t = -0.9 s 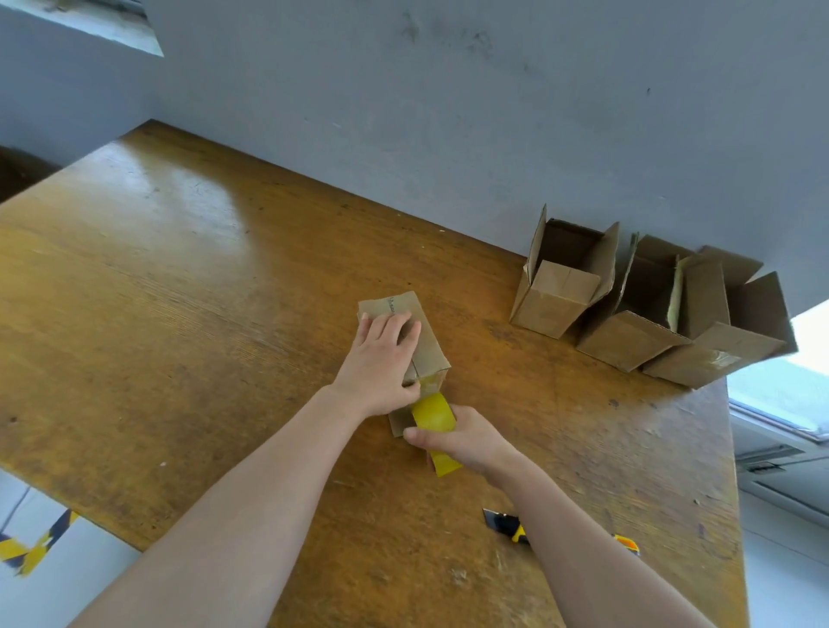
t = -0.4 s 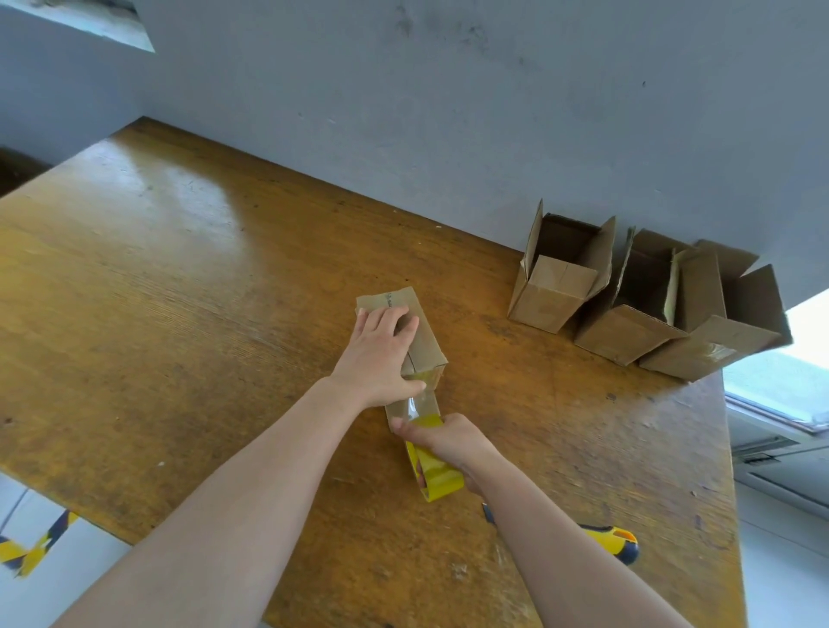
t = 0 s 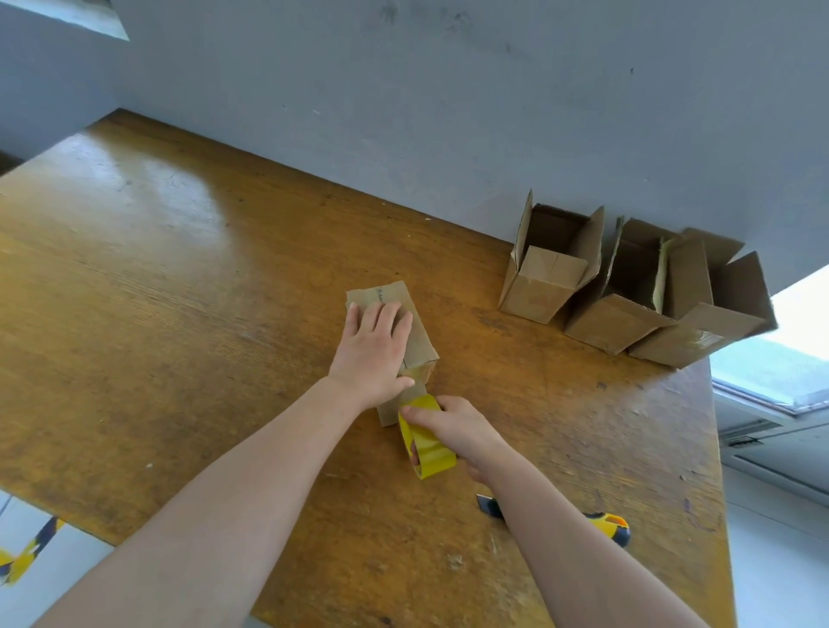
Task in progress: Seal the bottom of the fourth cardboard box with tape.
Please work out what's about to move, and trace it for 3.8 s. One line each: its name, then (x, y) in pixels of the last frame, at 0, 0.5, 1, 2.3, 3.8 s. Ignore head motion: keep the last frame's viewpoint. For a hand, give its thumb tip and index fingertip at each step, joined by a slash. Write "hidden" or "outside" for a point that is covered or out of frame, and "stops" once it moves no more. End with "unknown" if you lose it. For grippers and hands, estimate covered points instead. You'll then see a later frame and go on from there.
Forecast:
yellow tape roll: (426, 438) (424, 431) (425, 436) (419, 450) (410, 460)
yellow and black utility knife: (570, 521) (570, 521) (570, 521) (481, 400) (531, 458)
left hand: (414, 377)/(406, 308) (372, 376)/(375, 331) (420, 397)/(416, 397) (416, 414)/(408, 404) (403, 405)/(405, 408)
right hand: (397, 408)/(409, 420) (403, 406)/(412, 411) (455, 439)/(462, 423) (418, 391)/(444, 392) (396, 394)/(396, 330)

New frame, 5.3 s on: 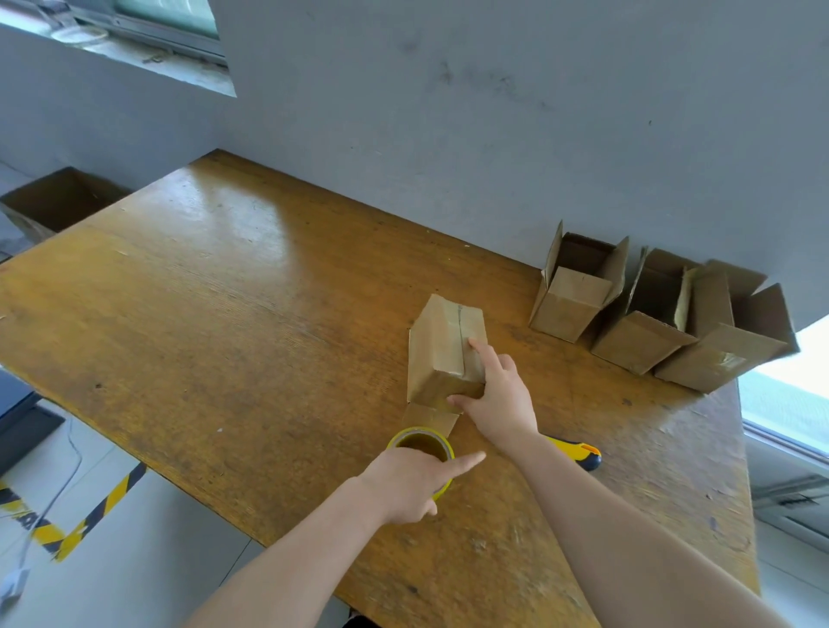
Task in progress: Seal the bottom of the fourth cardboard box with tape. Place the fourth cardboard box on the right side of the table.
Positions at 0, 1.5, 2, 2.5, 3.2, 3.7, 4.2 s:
small taped cardboard box: (444, 356) (416, 349) (412, 320) (408, 347) (463, 283) (499, 249) (498, 243)
left hand: (440, 504)/(481, 447) (440, 370)/(381, 332) (369, 348)/(382, 342) (419, 366)/(388, 347) (444, 278)/(444, 266) (483, 263)/(486, 244) (456, 266)/(470, 247)
right hand: (451, 397)/(472, 336) (443, 373)/(432, 349) (437, 329)/(432, 327) (437, 363)/(453, 315) (482, 288)/(494, 276) (513, 270)/(519, 263) (508, 263)/(518, 258)

